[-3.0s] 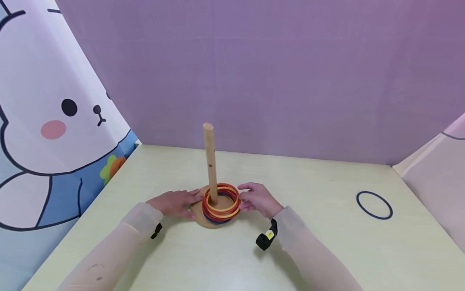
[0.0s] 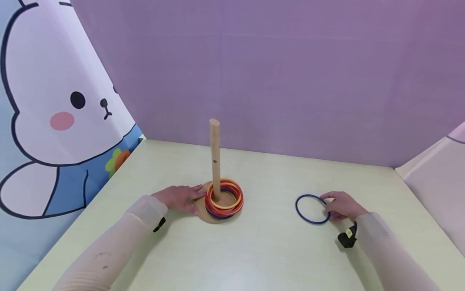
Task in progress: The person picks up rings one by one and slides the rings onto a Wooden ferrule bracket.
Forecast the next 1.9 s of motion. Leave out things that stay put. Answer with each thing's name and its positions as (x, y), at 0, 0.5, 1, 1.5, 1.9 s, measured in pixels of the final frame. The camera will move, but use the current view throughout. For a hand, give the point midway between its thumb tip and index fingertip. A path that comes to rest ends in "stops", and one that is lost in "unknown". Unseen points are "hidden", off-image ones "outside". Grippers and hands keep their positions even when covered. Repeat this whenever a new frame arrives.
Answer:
blue plastic ring: (313, 209) (286, 207) (275, 186) (270, 156) (261, 123)
right hand: (322, 206) (294, 201) (286, 180) (284, 151) (276, 125)

